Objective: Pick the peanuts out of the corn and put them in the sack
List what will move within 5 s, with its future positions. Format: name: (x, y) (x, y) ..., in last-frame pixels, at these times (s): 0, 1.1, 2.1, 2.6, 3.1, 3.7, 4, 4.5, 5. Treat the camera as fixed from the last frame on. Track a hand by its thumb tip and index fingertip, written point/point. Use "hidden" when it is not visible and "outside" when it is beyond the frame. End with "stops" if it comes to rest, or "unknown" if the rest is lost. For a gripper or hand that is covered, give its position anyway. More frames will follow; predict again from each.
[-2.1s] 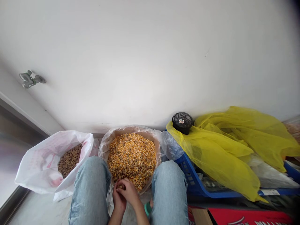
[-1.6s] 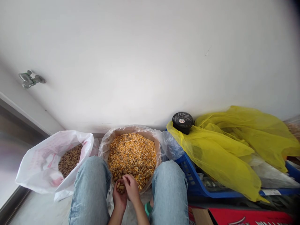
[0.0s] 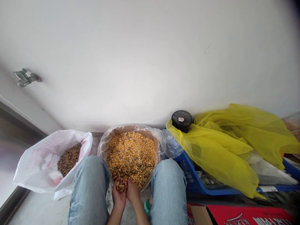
right hand: (128, 185)/(125, 185) (128, 185)/(125, 183) (123, 179)/(119, 179) (120, 185)/(113, 183) (124, 180)/(120, 177) (131, 183)/(128, 183) (129, 183)/(126, 180) (134, 172)/(130, 171) (131, 171)/(130, 170)

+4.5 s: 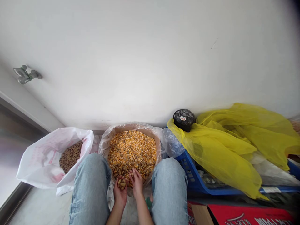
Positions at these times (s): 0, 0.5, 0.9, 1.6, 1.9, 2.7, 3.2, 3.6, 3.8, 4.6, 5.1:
right hand: (134, 170)/(131, 169) (132, 169)/(131, 168) (121, 179)/(120, 178) (119, 187)/(117, 186) (121, 182)/(118, 182) (136, 182)/(133, 178) (132, 180)/(129, 175) (135, 176)/(137, 169) (133, 176)/(132, 170) (132, 178)/(130, 175) (130, 179)/(131, 167)

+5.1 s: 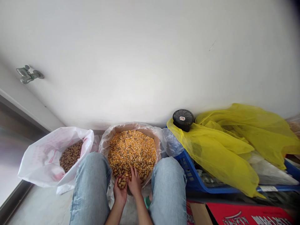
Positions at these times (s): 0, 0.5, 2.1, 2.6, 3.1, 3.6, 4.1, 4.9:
right hand: (130, 178)/(131, 166) (133, 176)/(130, 171) (118, 186)/(113, 183) (119, 188)/(113, 185) (122, 183)/(117, 181) (133, 175)/(132, 169) (130, 181)/(127, 175) (123, 183)/(120, 183)

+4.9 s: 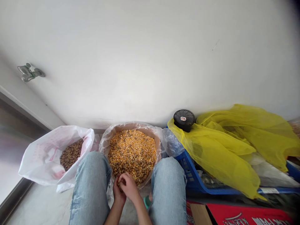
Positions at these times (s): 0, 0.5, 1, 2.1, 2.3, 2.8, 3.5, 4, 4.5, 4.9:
handful of unshelled peanuts: (120, 184) (119, 185) (119, 184) (120, 184) (120, 184) (121, 183) (120, 183) (73, 155) hidden hidden
right hand: (122, 183)/(119, 182) (119, 189)/(116, 186) (122, 186)/(117, 185) (124, 180)/(120, 178) (124, 179)/(121, 179) (133, 179)/(134, 168) (132, 180)/(132, 171) stops

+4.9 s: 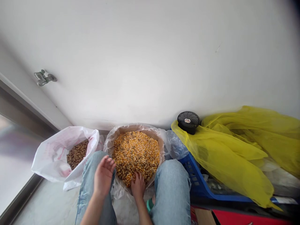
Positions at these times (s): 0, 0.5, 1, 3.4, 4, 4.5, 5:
left hand: (105, 163)/(107, 159) (124, 180)/(124, 175) (122, 180)/(122, 174) unknown
right hand: (135, 180)/(135, 172) (133, 175)/(131, 169) (131, 173)/(127, 171) (127, 171)/(123, 167) (129, 173)/(125, 170) (129, 174)/(126, 172) (126, 186)/(123, 183)

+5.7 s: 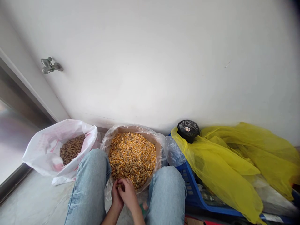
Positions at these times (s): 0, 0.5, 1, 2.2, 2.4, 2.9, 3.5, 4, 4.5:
right hand: (122, 188)/(118, 184) (132, 168)/(129, 165) (117, 178)/(112, 173) (120, 184)/(117, 179) (118, 189)/(116, 183) (121, 188)/(117, 182) stops

